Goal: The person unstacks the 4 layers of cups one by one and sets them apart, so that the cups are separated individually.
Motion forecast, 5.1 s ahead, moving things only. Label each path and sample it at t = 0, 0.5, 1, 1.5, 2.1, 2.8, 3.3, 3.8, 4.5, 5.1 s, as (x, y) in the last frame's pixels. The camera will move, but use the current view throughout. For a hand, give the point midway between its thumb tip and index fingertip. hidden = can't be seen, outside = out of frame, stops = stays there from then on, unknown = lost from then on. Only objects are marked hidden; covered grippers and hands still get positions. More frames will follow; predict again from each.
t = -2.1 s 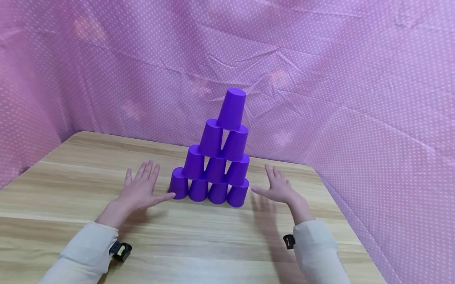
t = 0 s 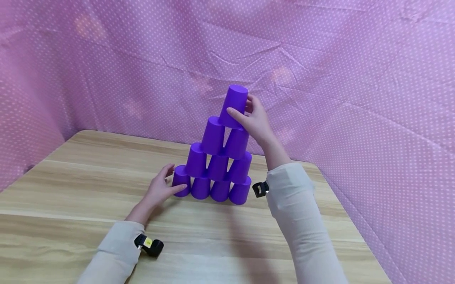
purple plastic cup: (234, 106) (234, 107) (239, 103) (264, 104) (284, 127) (284, 158) (281, 171) (282, 173) (287, 174) (286, 176)
right hand: (232, 102) (230, 101) (237, 98) (263, 100) (283, 123) (282, 155) (280, 166) (280, 169) (286, 171) (285, 172)

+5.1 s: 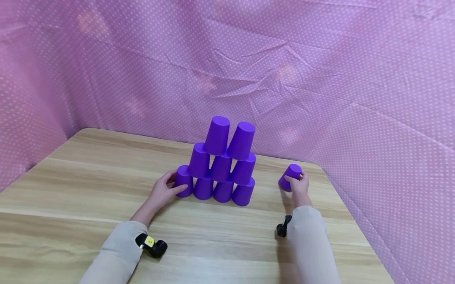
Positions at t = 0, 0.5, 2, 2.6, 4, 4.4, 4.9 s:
purple plastic cup: (242, 140) (242, 140) (242, 140) (242, 140) (246, 140) (256, 141) (275, 150)
right hand: (290, 173) (290, 176) (294, 149) (269, 140) (246, 132) (258, 134) (276, 144)

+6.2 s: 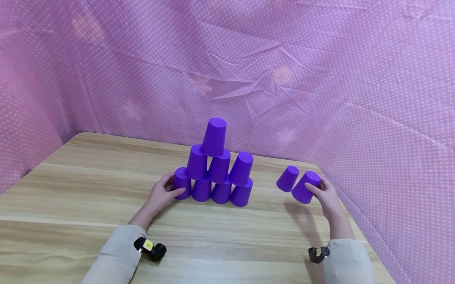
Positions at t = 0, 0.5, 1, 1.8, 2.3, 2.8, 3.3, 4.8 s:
purple plastic cup: (306, 187) (309, 188) (312, 189) (315, 187) (314, 188) (314, 187) stops
right hand: (306, 181) (308, 181) (313, 181) (316, 180) (316, 183) (316, 182) (323, 177) (293, 142)

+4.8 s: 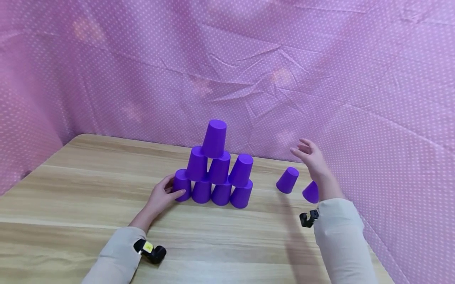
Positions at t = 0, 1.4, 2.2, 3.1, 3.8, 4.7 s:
purple plastic cup: (214, 139) (214, 139) (214, 138) (229, 134) (265, 146) (311, 178)
right hand: (293, 144) (233, 138) (212, 132) (230, 129) (265, 141) (309, 171)

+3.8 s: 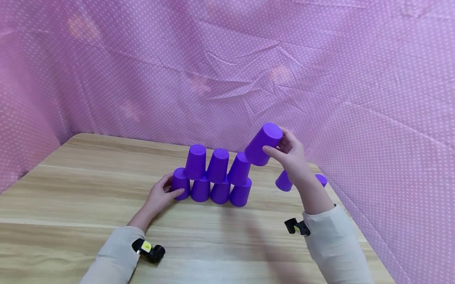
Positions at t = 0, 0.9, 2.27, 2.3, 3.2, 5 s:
purple plastic cup: (264, 144) (309, 176) (341, 201) (341, 201) (342, 206) (337, 207)
right hand: (263, 139) (308, 169) (341, 193) (341, 194) (339, 199) (334, 166)

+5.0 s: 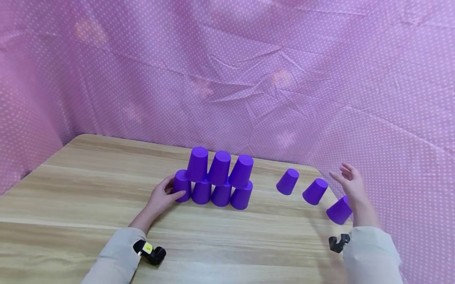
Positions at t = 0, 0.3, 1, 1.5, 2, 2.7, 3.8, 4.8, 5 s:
purple plastic cup: (241, 171) (241, 171) (241, 171) (241, 171) (241, 171) (247, 168) (265, 166) (261, 174) (260, 175)
right hand: (335, 169) (317, 164) (278, 164) (255, 164) (242, 164) (246, 161) (264, 159) (260, 166) (260, 167)

